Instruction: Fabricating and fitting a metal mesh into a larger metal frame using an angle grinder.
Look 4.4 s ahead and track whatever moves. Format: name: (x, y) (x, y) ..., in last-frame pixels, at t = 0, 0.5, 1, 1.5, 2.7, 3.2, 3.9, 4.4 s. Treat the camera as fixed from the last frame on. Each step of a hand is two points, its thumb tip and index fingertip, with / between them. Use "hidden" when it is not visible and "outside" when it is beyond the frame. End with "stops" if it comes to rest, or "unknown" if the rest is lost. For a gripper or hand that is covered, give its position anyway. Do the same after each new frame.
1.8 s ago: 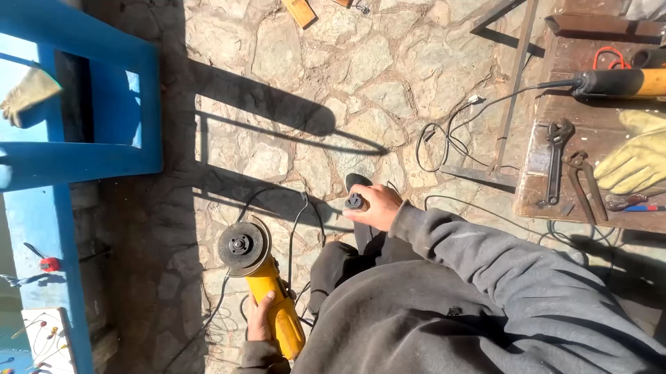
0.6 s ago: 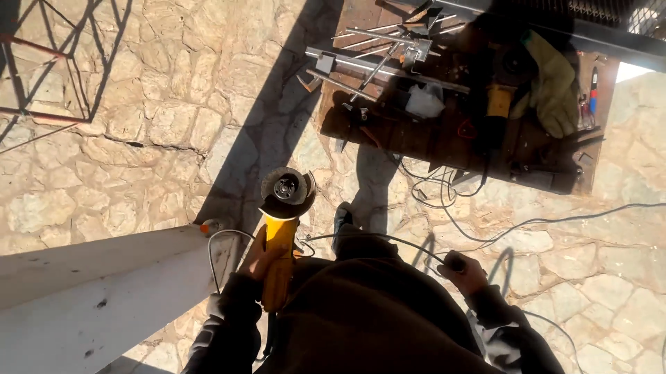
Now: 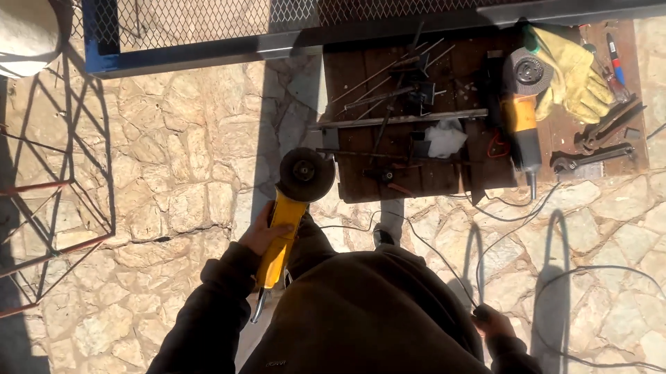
yellow DeWalt angle grinder: (288, 216) (262, 104) (357, 87) (365, 88) (322, 76) stops
black extension cord socket: (482, 313) (376, 318) (319, 314) (254, 290) (235, 267) (195, 254) (213, 242) (187, 231)
grinder power cord with plug: hidden hidden hidden hidden (206, 203) (184, 219) (155, 224) (157, 214)
left hand: (292, 230)/(286, 207) (260, 109)/(273, 93) (351, 96)/(351, 72) (361, 97)/(364, 69) (186, 223)/(183, 223) (167, 221)/(183, 217) (141, 225)/(162, 211) (146, 218)/(153, 199)
right hand: (472, 315)/(474, 316) (356, 308)/(355, 310) (303, 311)/(313, 306) (248, 281)/(260, 277) (227, 270)/(246, 250) (182, 244)/(205, 220) (199, 231)/(217, 231) (188, 227)/(196, 228)

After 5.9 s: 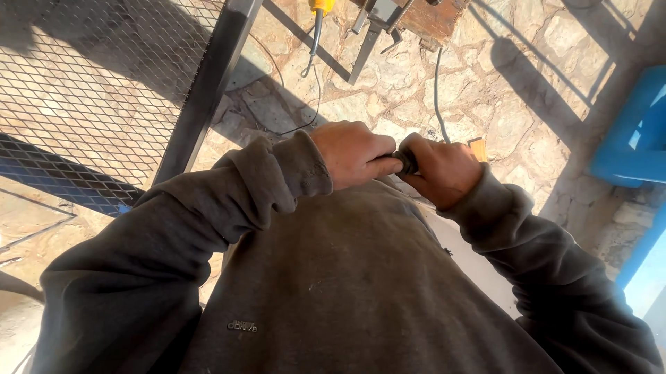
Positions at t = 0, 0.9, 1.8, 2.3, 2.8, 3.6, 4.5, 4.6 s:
yellow DeWalt angle grinder: (322, 6) outside (299, 87) (281, 170) (275, 182) (267, 199) (246, 193) (253, 178)
black extension cord socket: (407, 161) (467, 176) hidden hidden hidden hidden hidden hidden
grinder power cord with plug: (393, 159) (453, 177) hidden hidden hidden hidden hidden hidden
left hand: (398, 166)/(380, 161) (358, 7)/outside (315, 169)/(291, 143) (144, 239)/(135, 212) (85, 188)/(48, 167) (102, 190)/(68, 167) (69, 214)/(30, 198) (86, 221)/(73, 216)
right hand: (396, 173)/(408, 157) (464, 183)/(459, 174) (304, 114)/(277, 107) (305, 163)/(276, 157) unknown

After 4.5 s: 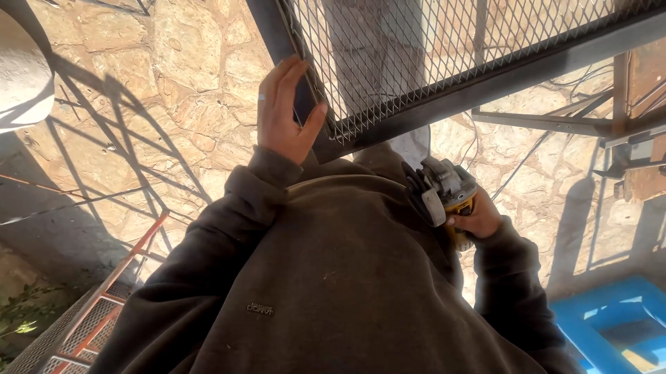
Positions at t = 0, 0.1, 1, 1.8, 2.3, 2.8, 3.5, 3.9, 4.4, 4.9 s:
yellow DeWalt angle grinder: (450, 199) (460, 190) (457, 163) (436, 147) (442, 149) (475, 164) (478, 162) (473, 161) stops
left hand: (325, 108)/(310, 67) (325, 122)/(308, 102) (338, 131)/(339, 138) (372, 172)/(369, 170) (450, 199)/(441, 174) (365, 173)/(348, 128) (374, 181)/(349, 129) (369, 177)/(344, 125) (370, 166)/(345, 106) (372, 155)/(350, 91)
right hand: (448, 221)/(442, 171) (459, 213)/(454, 162) (473, 168)/(438, 142) (465, 144)/(412, 119) (472, 161)/(429, 114) (499, 171)/(466, 144) (502, 169)/(466, 144) (497, 165)/(462, 144) (490, 166)/(459, 148) (486, 171)/(459, 149)

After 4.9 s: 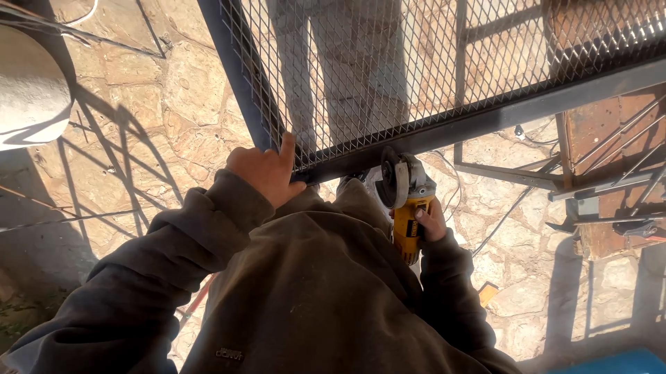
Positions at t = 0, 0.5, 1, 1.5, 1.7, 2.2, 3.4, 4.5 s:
yellow DeWalt angle grinder: (410, 208) (475, 226) (478, 228) (419, 228) (388, 231) (351, 231) (416, 271) (462, 249)
left hand: (304, 189)/(287, 131) (337, 157)/(324, 105) (407, 234)/(415, 193) (394, 292)/(409, 269) (367, 294)/(386, 274) (337, 298)/(355, 284) (434, 286)/(431, 272) (399, 313)/(424, 294)
right hand: (421, 214)/(404, 193) (500, 269)/(512, 181) (498, 301)/(516, 202) (438, 331)/(436, 216) (397, 339)/(385, 218) (336, 302)/(335, 225) (415, 354)/(423, 271) (444, 268)/(442, 243)

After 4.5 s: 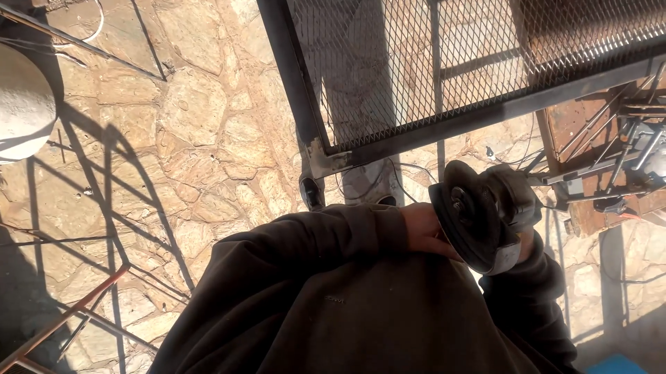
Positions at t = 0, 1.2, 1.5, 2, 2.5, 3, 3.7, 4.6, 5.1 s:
yellow DeWalt angle grinder: (487, 218) (487, 230) (485, 231) (475, 232) (522, 196) (391, 174) stops
left hand: (457, 258)/(476, 241) (457, 267)/(479, 249) (455, 269)/(479, 246) (446, 274)/(463, 249) (448, 258)/(450, 222) (293, 252)/(287, 246) (236, 289)/(245, 286) (187, 216)/(182, 215) (158, 155)/(153, 154)
right hand: (484, 224)/(477, 204) (473, 240)/(471, 216) (471, 248)/(470, 218) (487, 239)/(483, 176) (482, 278)/(483, 240) (421, 279)/(429, 260) (319, 298)/(318, 297) (313, 290)/(312, 288) (273, 253)/(274, 251)

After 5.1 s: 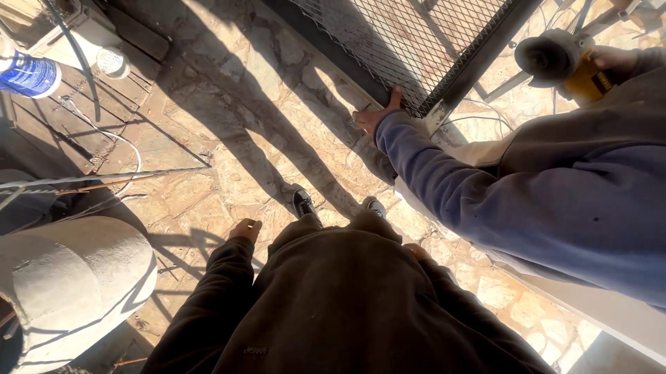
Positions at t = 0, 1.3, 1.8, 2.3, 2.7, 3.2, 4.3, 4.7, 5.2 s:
left hand: (263, 223)/(257, 225) (219, 119)/(215, 119) (198, 110)/(193, 111) (204, 107)/(200, 108) (205, 109)/(202, 110) (207, 112)/(203, 113) stops
right hand: (403, 247)/(400, 245) (339, 187)/(335, 191) (308, 229)/(309, 231) (320, 217)/(320, 220) (322, 219)/(322, 220) stops

